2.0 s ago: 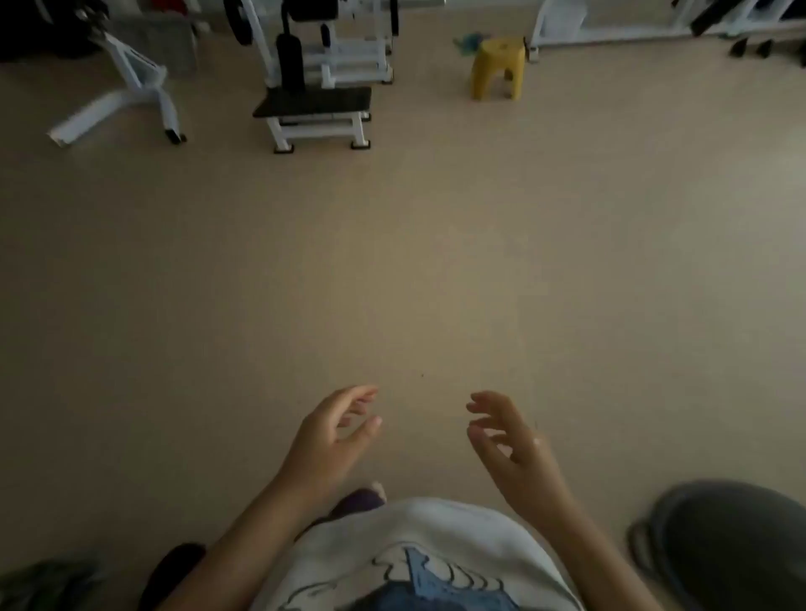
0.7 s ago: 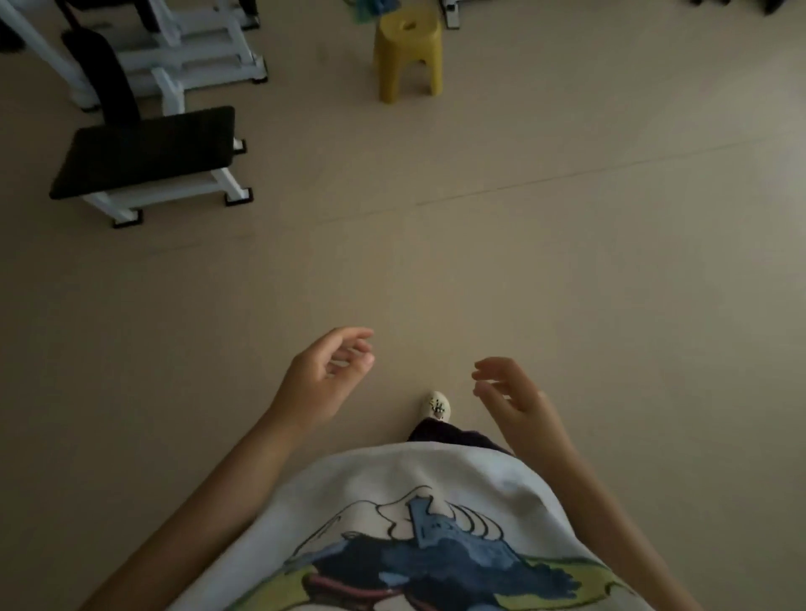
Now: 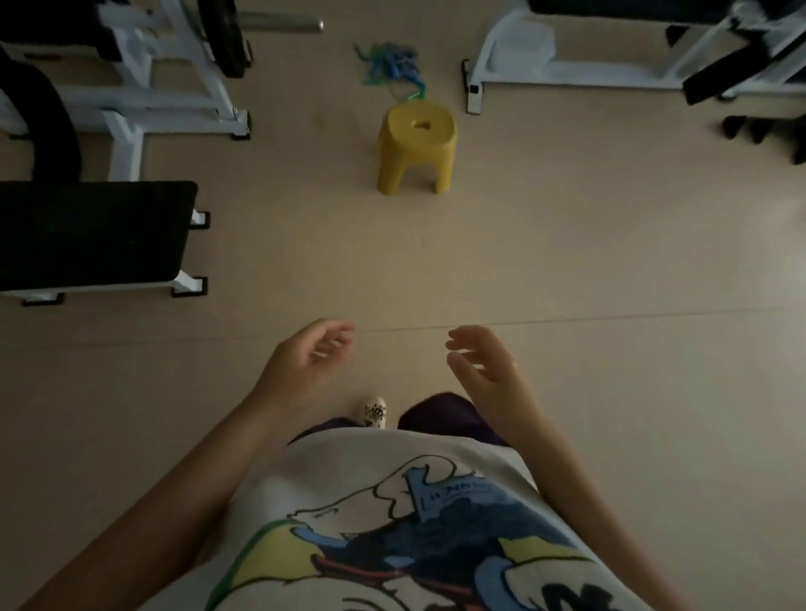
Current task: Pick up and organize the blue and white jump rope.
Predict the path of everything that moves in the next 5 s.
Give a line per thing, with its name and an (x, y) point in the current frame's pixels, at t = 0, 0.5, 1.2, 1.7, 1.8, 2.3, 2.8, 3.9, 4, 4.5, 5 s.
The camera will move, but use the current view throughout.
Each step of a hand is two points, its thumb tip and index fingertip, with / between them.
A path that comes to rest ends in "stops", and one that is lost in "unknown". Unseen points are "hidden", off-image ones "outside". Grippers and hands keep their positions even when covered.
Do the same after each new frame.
blue and white jump rope: (398, 60) (398, 60) (398, 60) (398, 60) (398, 60) (398, 60) (398, 60) (400, 69) (400, 76) (399, 66) outside
tangle of green and blue jump ropes: (383, 68) (383, 68) (383, 68) (383, 68) (383, 68) (383, 68) (383, 68) (383, 68) (383, 68) (395, 56) outside
left hand: (351, 347)/(358, 330) (427, 16)/(426, 12) outside outside outside outside outside outside outside outside outside
right hand: (450, 355)/(449, 336) (498, 76)/(498, 63) outside outside outside outside outside (397, 41)/(400, 43) (392, 47)/(397, 49) (398, 39)/(404, 40) outside

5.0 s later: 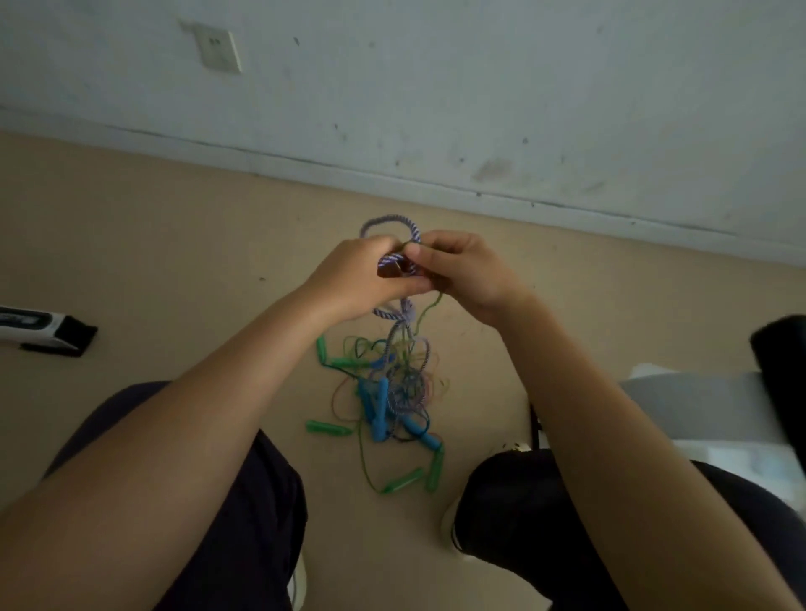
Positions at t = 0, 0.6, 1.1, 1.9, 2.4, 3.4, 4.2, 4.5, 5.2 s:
blue and white jump rope: (398, 296) (376, 313) (391, 322) (388, 300) (401, 314) (403, 318) (402, 374) (393, 274) (415, 291)
tangle of green and blue jump ropes: (393, 397) (381, 435) (382, 433) (374, 412) (380, 414) (350, 443) stops
left hand: (429, 283)/(405, 269) (367, 283)/(361, 295) (389, 290)/(385, 296) (403, 294)/(391, 304) (399, 280)/(390, 305) (416, 322)/(383, 247) (410, 308)/(397, 330) (370, 283)/(345, 310) (396, 275)/(376, 315)
right hand: (406, 253)/(404, 262) (386, 278)/(389, 275) (406, 304)/(412, 306) (415, 270)/(419, 282) (413, 280)/(423, 273) (413, 277)/(416, 286) (400, 314)/(414, 326) (452, 273)/(472, 300) (439, 276)/(441, 309)

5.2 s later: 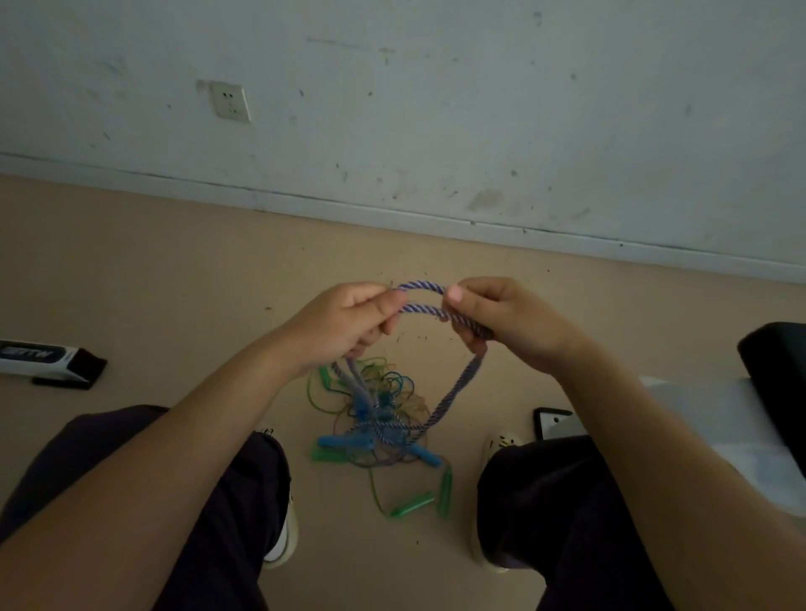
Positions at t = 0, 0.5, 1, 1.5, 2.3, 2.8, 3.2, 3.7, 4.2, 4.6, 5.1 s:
blue and white jump rope: (421, 309) (413, 277) (414, 288) (412, 313) (412, 300) (399, 329) (426, 306) (419, 323) (418, 348) (403, 333) (407, 323)
tangle of green and blue jump ropes: (382, 422) (382, 422) (382, 422) (357, 443) (373, 421) (384, 438) (385, 415) (375, 409) (373, 396) (391, 411) (404, 389)
left hand: (405, 292)/(387, 329) (375, 284)/(353, 317) (385, 310)/(364, 340) (411, 313)/(399, 340) (402, 339)/(389, 345) (423, 340)/(423, 349) (410, 338)/(407, 348) (416, 357)/(413, 349) (400, 333)/(410, 321) (408, 314)/(416, 313) (394, 317)/(393, 303)
right hand: (444, 291)/(446, 323) (454, 278)/(466, 310) (478, 259)/(479, 287) (417, 312)/(425, 332) (461, 266)/(463, 297) (417, 314)/(423, 330) (460, 272)/(468, 307) (438, 292)/(435, 310) (445, 282)/(448, 288) (410, 323)/(415, 322) (454, 276)/(451, 287)

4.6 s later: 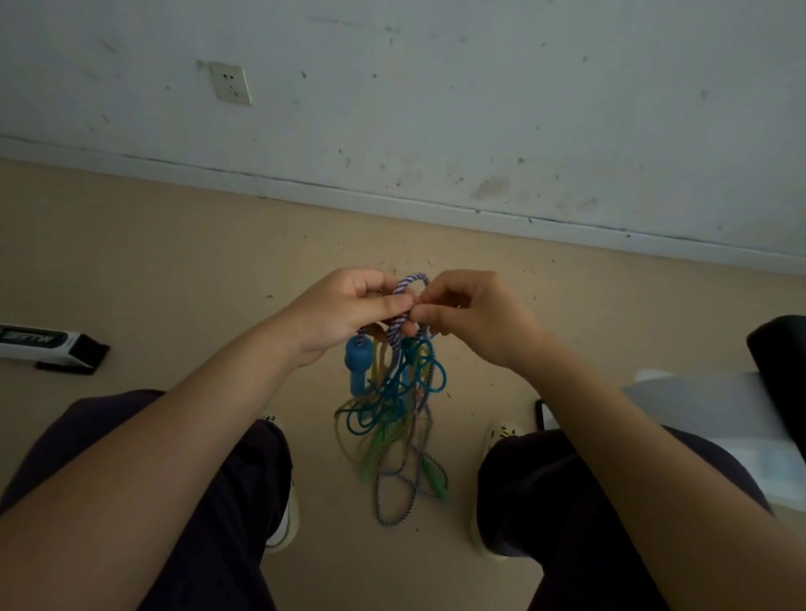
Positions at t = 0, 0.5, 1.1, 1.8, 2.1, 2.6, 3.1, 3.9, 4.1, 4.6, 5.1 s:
blue and white jump rope: (405, 321) (410, 311) (405, 328) (437, 316) (426, 278) (434, 309) (403, 286) (417, 307) (398, 304) (389, 309) (401, 315)
tangle of green and blue jump ropes: (393, 401) (408, 378) (412, 408) (411, 412) (408, 420) (383, 413) (399, 396) (386, 369) (390, 367) (422, 372) (426, 347)
left hand: (411, 302)/(419, 301) (396, 305)/(396, 290) (400, 297)/(402, 293) (429, 317)/(412, 279) (397, 258)/(381, 269) (437, 340)/(423, 339) (407, 272)/(405, 277) (400, 280)/(396, 289) (401, 284)/(398, 291) (378, 276)/(374, 278) (421, 331)/(407, 312)
right hand: (413, 312)/(418, 311) (459, 263)/(456, 275) (421, 302)/(431, 308) (438, 277)/(434, 287) (434, 310)/(429, 316) (445, 264)/(434, 269) (414, 326)/(414, 327) (436, 287)/(446, 283) (407, 309)/(430, 316) (432, 311)/(434, 309) (442, 284)/(437, 271)

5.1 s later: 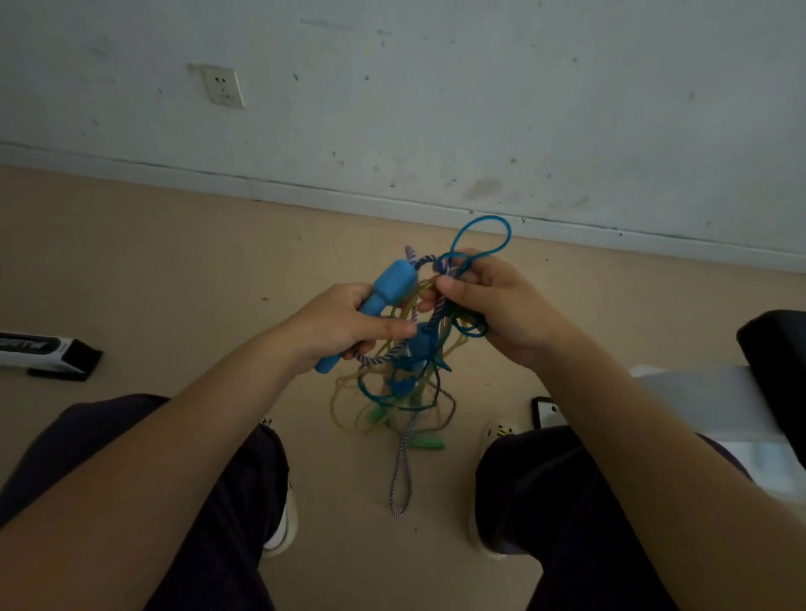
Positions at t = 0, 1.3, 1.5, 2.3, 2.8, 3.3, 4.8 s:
blue and white jump rope: (397, 315) (380, 346) (382, 349) (391, 336) (383, 342) (384, 346) (368, 333)
tangle of green and blue jump ropes: (422, 346) (408, 383) (411, 391) (410, 380) (409, 386) (406, 391) (405, 384)
left hand: (416, 330)/(402, 312) (401, 317)/(382, 319) (404, 320)/(382, 318) (402, 306)/(393, 306) (395, 329)/(392, 315) (412, 337)/(392, 331) (361, 296)/(369, 286)
right hand: (436, 284)/(431, 271) (408, 337)/(403, 301) (407, 327)/(412, 308) (425, 333)/(428, 304) (444, 282)/(437, 297) (435, 282)/(420, 297) (436, 284)/(427, 301)

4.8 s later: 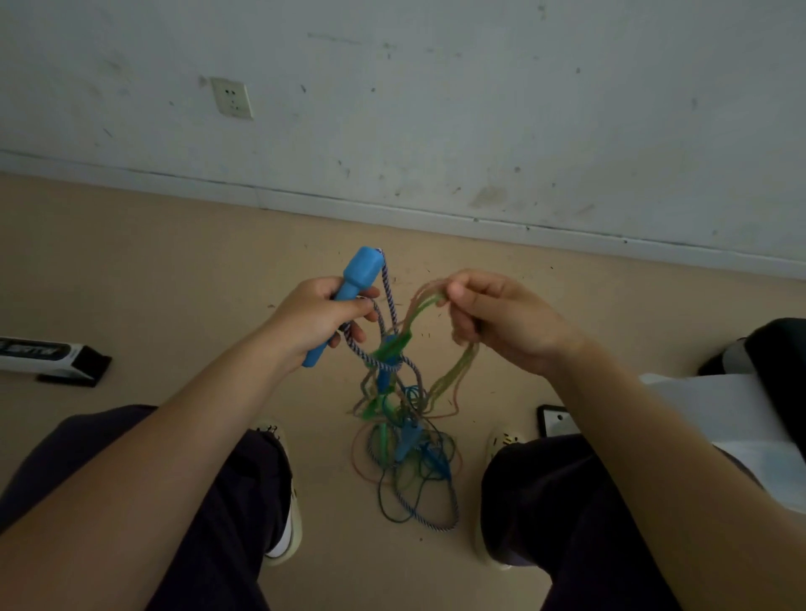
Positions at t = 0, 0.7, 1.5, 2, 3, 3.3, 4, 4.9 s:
blue and white jump rope: (375, 340) (384, 341) (382, 352) (382, 362) (381, 349) (393, 349) (391, 324) (421, 341)
tangle of green and blue jump ropes: (413, 391) (417, 398) (411, 402) (404, 418) (415, 438) (415, 438) (403, 449) (415, 451)
left hand: (368, 303)/(376, 293) (384, 306)/(391, 294) (391, 334)/(390, 303) (396, 355)/(398, 322) (379, 297)/(384, 296) (400, 302)/(407, 299) (381, 291)/(376, 290) (424, 355)/(417, 339)
right hand: (443, 292)/(435, 308) (430, 314)/(418, 318) (447, 293)/(430, 297) (405, 372)/(417, 338) (448, 302)/(479, 270) (392, 357)/(406, 296) (410, 324)/(411, 339) (431, 269)/(417, 284)

